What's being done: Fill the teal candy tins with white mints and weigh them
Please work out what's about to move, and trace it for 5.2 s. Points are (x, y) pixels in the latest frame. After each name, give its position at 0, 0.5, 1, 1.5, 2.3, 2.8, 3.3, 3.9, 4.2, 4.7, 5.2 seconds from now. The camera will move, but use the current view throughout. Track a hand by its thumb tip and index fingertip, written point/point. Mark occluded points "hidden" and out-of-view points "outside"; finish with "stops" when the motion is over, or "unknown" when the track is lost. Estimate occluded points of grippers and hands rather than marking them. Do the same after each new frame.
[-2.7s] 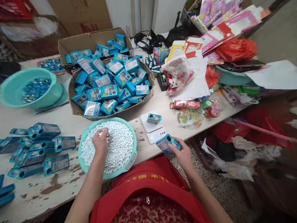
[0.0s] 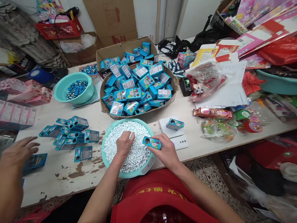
teal candy tin: (175, 125) (175, 125) (175, 125) (175, 125) (175, 125) (175, 125) (175, 125) (175, 123) (156, 137) (151, 137) (175, 123)
teal candy tin: (152, 143) (132, 148) (135, 146) (137, 141) (142, 141) (163, 148) (204, 135) stops
left hand: (134, 133)/(132, 135) (113, 135)/(116, 138) (119, 127)/(121, 134) (125, 123)/(126, 130) (130, 125)/(132, 126) (141, 133)/(139, 130) (132, 127)/(131, 132) (120, 122)/(122, 131) (137, 117)/(140, 129) (138, 117)/(141, 126) (120, 124)/(123, 128)
right hand: (150, 145)/(150, 138) (131, 149)/(129, 144) (133, 147)/(133, 140) (134, 144)/(135, 136) (137, 144)/(138, 136) (158, 152)/(160, 143) (203, 132)/(207, 131) (172, 124)/(175, 120) (154, 140)/(155, 133) (150, 140)/(150, 133) (174, 124)/(176, 120)

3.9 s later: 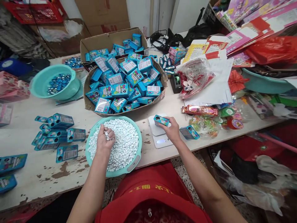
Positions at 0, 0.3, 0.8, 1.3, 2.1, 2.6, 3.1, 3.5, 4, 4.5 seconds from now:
teal candy tin: (161, 121) (140, 136) (136, 135) (162, 121) stops
teal candy tin: (189, 133) (189, 133) (189, 133) (189, 133) (190, 142) (153, 156) (158, 150) (180, 151) (176, 145) (168, 136)
left hand: (103, 120)/(106, 129) (116, 116)/(121, 128) (117, 116)/(123, 125) (103, 123)/(107, 126) (115, 123)/(119, 128) (142, 130)/(141, 142) (140, 125)/(138, 135) (135, 117)/(134, 124) (156, 120)/(154, 124) (167, 116)/(166, 128)
right hand: (159, 122)/(162, 118) (137, 139)/(139, 132) (134, 139)/(134, 132) (160, 121)/(164, 118) (188, 143)/(193, 139) (151, 159)/(152, 152) (155, 153)/(157, 146) (177, 151)/(179, 147) (173, 147)/(175, 141) (167, 138)/(167, 132)

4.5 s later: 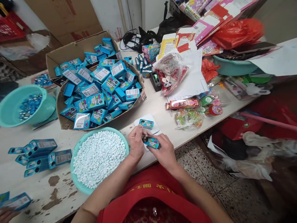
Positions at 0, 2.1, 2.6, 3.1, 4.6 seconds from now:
teal candy tin: (147, 124) (56, 175) (54, 178) stops
teal candy tin: (151, 142) (149, 127) stops
teal candy tin: hidden (124, 104) (149, 129) (148, 162) (119, 158)
left hand: (141, 125)/(145, 135) (69, 166)/(71, 170) (113, 147)/(108, 145) (106, 143)/(106, 145) (96, 144)/(100, 150)
right hand: (150, 144)/(149, 138) (129, 108)/(126, 104) (154, 126)/(155, 125) (145, 163)/(150, 153) (116, 162)/(116, 153)

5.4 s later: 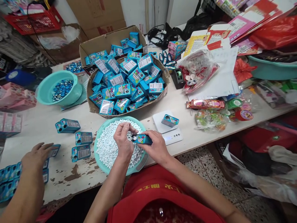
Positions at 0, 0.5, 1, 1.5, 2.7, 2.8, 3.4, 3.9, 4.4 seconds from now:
teal candy tin: (142, 139) (138, 139) (145, 147) (142, 140) (132, 143) (132, 142) (132, 141) (142, 145) (146, 142)
left hand: (128, 122)/(130, 125) (120, 124)/(124, 125) (137, 128)/(134, 126) (119, 128)/(120, 131) (115, 125)/(116, 131) (114, 125)/(116, 130) (113, 127)/(116, 128) (132, 128)/(132, 127) (120, 128)/(121, 135)
right hand: (138, 144)/(141, 135) (135, 144)/(137, 134) (144, 152)/(147, 143) (140, 145)/(143, 137) (131, 146)/(131, 138) (131, 146)/(131, 138) (129, 146)/(131, 137) (142, 151)/(145, 140) (145, 147)/(148, 137)

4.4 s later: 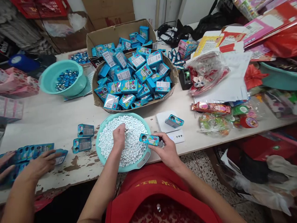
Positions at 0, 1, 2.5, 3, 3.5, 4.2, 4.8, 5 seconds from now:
teal candy tin: (150, 140) (153, 141) (202, 144) (201, 147) (203, 148) (204, 149) (201, 145) (199, 144)
left hand: (124, 123)/(125, 131) (115, 119)/(118, 126) (131, 118)/(129, 124) (132, 129)/(130, 130) (153, 137)/(152, 135) (160, 126)/(157, 129) (169, 117)/(175, 112) (174, 123)/(178, 118)
right hand: (149, 145)/(153, 136) (156, 148)/(160, 137) (205, 145)/(210, 142) (203, 149)/(209, 146) (207, 150)/(212, 147) (208, 150)/(213, 147) (205, 147)/(209, 144) (203, 145)/(207, 142)

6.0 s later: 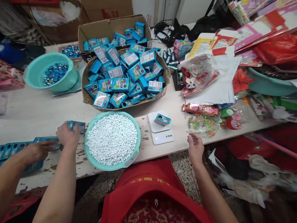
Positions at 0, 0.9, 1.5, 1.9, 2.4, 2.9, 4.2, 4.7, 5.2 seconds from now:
teal candy tin: (162, 120) (159, 122) (119, 140) (142, 131) (161, 120) (160, 120) (166, 123) (75, 123) (81, 131)
left hand: (77, 124)/(71, 122) (96, 124)/(99, 130) (85, 128)/(96, 136) (102, 128)/(104, 135) (113, 127)/(114, 129) (123, 124)/(123, 126) (162, 122)/(165, 117) (70, 127)/(56, 123) (79, 133)/(72, 132)
right hand: (189, 136)/(191, 134) (150, 124)/(156, 116) (112, 144)/(110, 138) (134, 136)/(135, 128) (160, 122)/(165, 114) (183, 135)/(185, 132) unknown

